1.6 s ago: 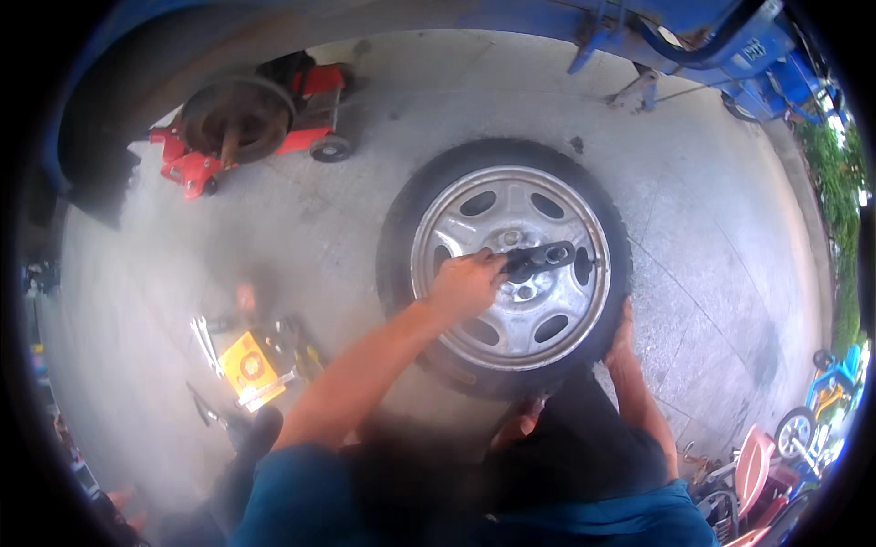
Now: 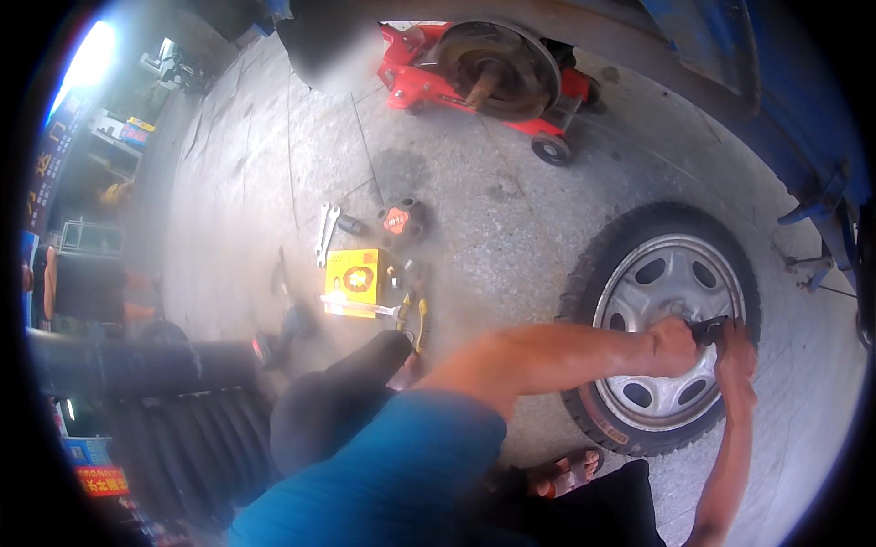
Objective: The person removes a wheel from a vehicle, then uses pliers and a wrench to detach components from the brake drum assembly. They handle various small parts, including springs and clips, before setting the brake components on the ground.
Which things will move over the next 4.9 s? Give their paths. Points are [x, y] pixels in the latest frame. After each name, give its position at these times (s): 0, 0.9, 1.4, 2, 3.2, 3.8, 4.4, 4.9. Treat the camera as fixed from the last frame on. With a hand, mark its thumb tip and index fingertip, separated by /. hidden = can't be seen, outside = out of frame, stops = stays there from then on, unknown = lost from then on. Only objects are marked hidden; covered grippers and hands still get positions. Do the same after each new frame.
left hand: [685, 354]/[681, 348] [684, 354]/[683, 348] [685, 354]/[685, 346] [680, 354]/[682, 345] [668, 346]/[676, 336] [671, 349]/[681, 344] [678, 353]/[687, 343] [679, 352]/[680, 345]

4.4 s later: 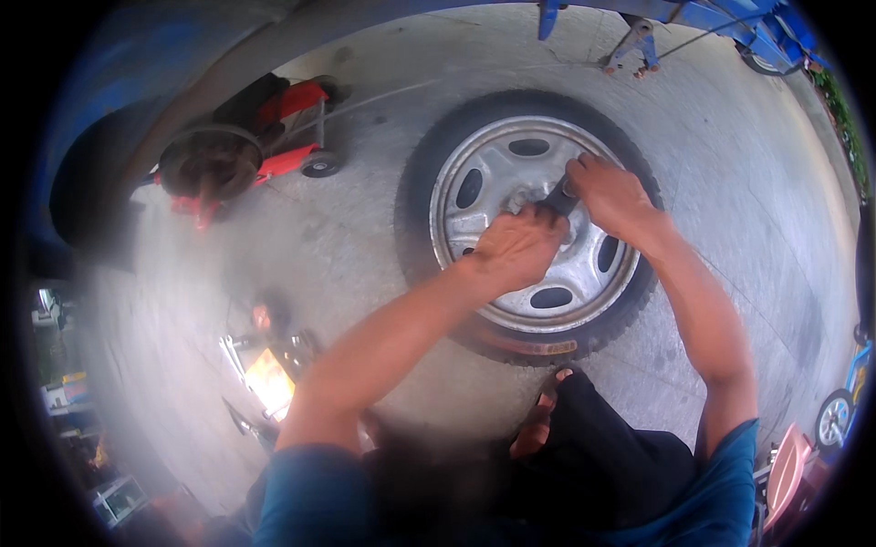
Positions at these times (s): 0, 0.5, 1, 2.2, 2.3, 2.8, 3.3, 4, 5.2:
black metal puller bar: [557, 201] [560, 200] [567, 194] [217, 392] [209, 415] stops
dark-handled snap ring pliers with yellow bands: [238, 418] [238, 418] [238, 418] [238, 418] [238, 418] [238, 418] [251, 425] [247, 327] [242, 204]
left hand: [548, 239]/[551, 224] [554, 236]/[552, 228] [562, 235]/[562, 221] [216, 422]/[209, 417] [252, 430]/[241, 424] [398, 474]/[394, 474] [261, 430]/[248, 431] [258, 366]/[262, 335] [254, 252]/[260, 205]
right hand: [573, 190]/[580, 182] [576, 180]/[587, 177] [589, 181]/[595, 172] [273, 288]/[270, 276] [309, 269]/[308, 256] [308, 330]/[308, 318] [318, 328]/[321, 317] [222, 317]/[239, 310] [230, 179]/[251, 168]

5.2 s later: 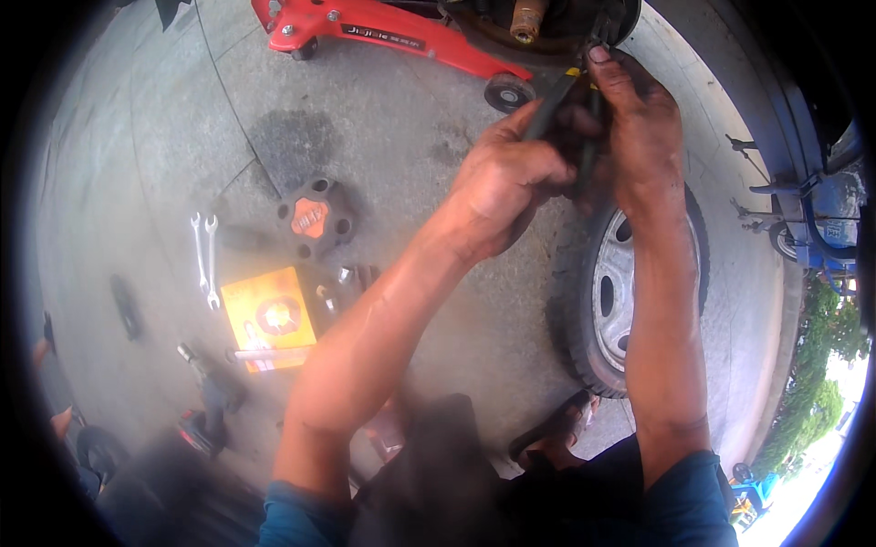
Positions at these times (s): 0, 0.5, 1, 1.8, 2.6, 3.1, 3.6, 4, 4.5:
dark-handled snap ring pliers with yellow bands: [578, 93] [581, 91] [586, 87] [586, 65] [592, 63] [586, 68] [585, 75] [582, 80] [589, 65]
left hand: [565, 169]/[593, 119] [570, 167]/[593, 116] [584, 165]/[602, 122] [577, 161]/[605, 132] [592, 152]/[609, 124] [588, 155]/[603, 119] [575, 179]/[595, 138] [586, 175]/[599, 121] [599, 154]/[606, 112]
right hand: [592, 54]/[583, 62] [605, 48]/[579, 65] [612, 51]/[582, 64] [613, 41]/[575, 52] [613, 43]/[577, 57] [608, 43]/[575, 51] [616, 48]/[570, 63] [616, 54]/[575, 55] [613, 43]/[570, 41]

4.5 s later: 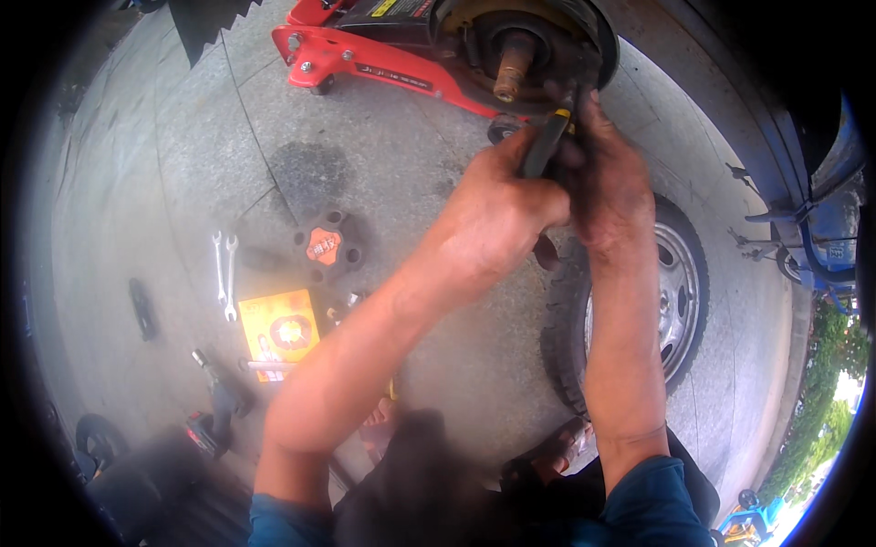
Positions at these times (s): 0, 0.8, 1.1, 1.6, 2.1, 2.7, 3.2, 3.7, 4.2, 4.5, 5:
dark-handled snap ring pliers with yellow bands: [560, 122] [550, 122] [516, 189] [443, 327] [445, 277] [553, 165] [564, 164] [575, 163] [577, 164] [578, 165] [586, 165]
small metal retaining clip: hidden hidden [578, 132] [453, 233] [447, 227] hidden hidden hidden hidden hidden hidden
left hand: [567, 204]/[580, 162] [538, 203]/[551, 193] [495, 261]/[516, 239] [443, 373]/[450, 346] [448, 331]/[463, 293] [542, 240]/[578, 197] [550, 240]/[579, 192] [556, 229]/[596, 192] [570, 236]/[614, 190] [569, 236]/[612, 190] [584, 237]/[612, 196]
right hand: [594, 90]/[554, 91] [601, 86]/[610, 74] [568, 137]/[579, 130] [448, 238]/[460, 233] [484, 226]/[482, 230] [593, 121]/[587, 126] [592, 123]/[579, 125] [590, 116]/[593, 115] [595, 112]/[595, 113] [595, 113]/[593, 115] [595, 113]/[600, 120]

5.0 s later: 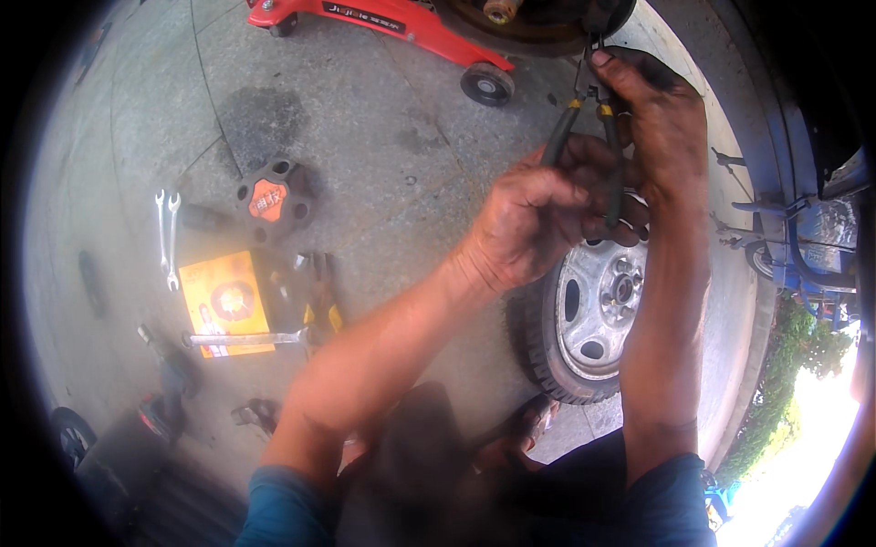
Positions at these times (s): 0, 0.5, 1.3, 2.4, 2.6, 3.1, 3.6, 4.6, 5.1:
dark-handled snap ring pliers with yellow bands: [589, 112] [587, 110] [586, 109] [591, 104] [599, 106] [614, 111] [605, 98] [614, 107] [607, 104]
left hand: [580, 195]/[614, 153] [574, 191]/[613, 148] [588, 178]/[615, 150] [598, 182]/[611, 142] [607, 186]/[631, 145] [631, 188]/[659, 143] [619, 162]/[642, 120] [633, 187]/[658, 133] [617, 172]/[655, 125]
right hand: [599, 61]/[601, 72] [599, 55]/[599, 67] [597, 58]/[597, 67] [603, 56]/[594, 70] [610, 54]/[601, 66] [601, 52]/[598, 67] [598, 45]/[584, 61] [602, 48]/[596, 64] [597, 50]/[589, 68]

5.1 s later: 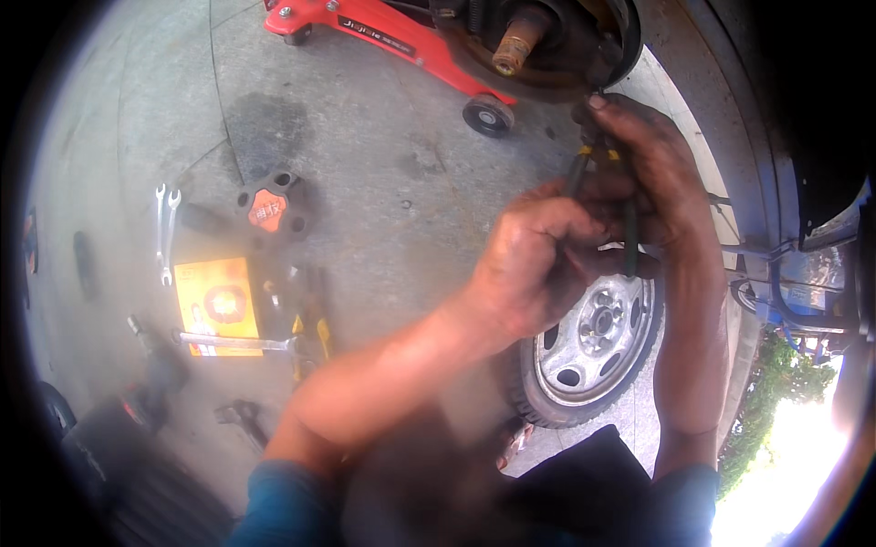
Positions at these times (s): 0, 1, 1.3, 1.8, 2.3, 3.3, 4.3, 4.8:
dark-handled snap ring pliers with yellow bands: [598, 157] [576, 145] [576, 141] [581, 149] [581, 148] [570, 143] [556, 154] [557, 146]
left hand: [600, 224]/[642, 179] [599, 234]/[543, 171] [576, 211]/[537, 142] [580, 223]/[552, 138] [585, 223]/[559, 133] [579, 242]/[566, 160] [550, 233]/[542, 163] [542, 228]/[551, 164]
right hand: [596, 101]/[588, 115] [579, 94]/[570, 108] [578, 98]/[562, 101] [588, 89]/[571, 105] [590, 87]/[569, 100] [582, 109]/[562, 117] [572, 110]/[558, 120] [571, 105]/[565, 120]

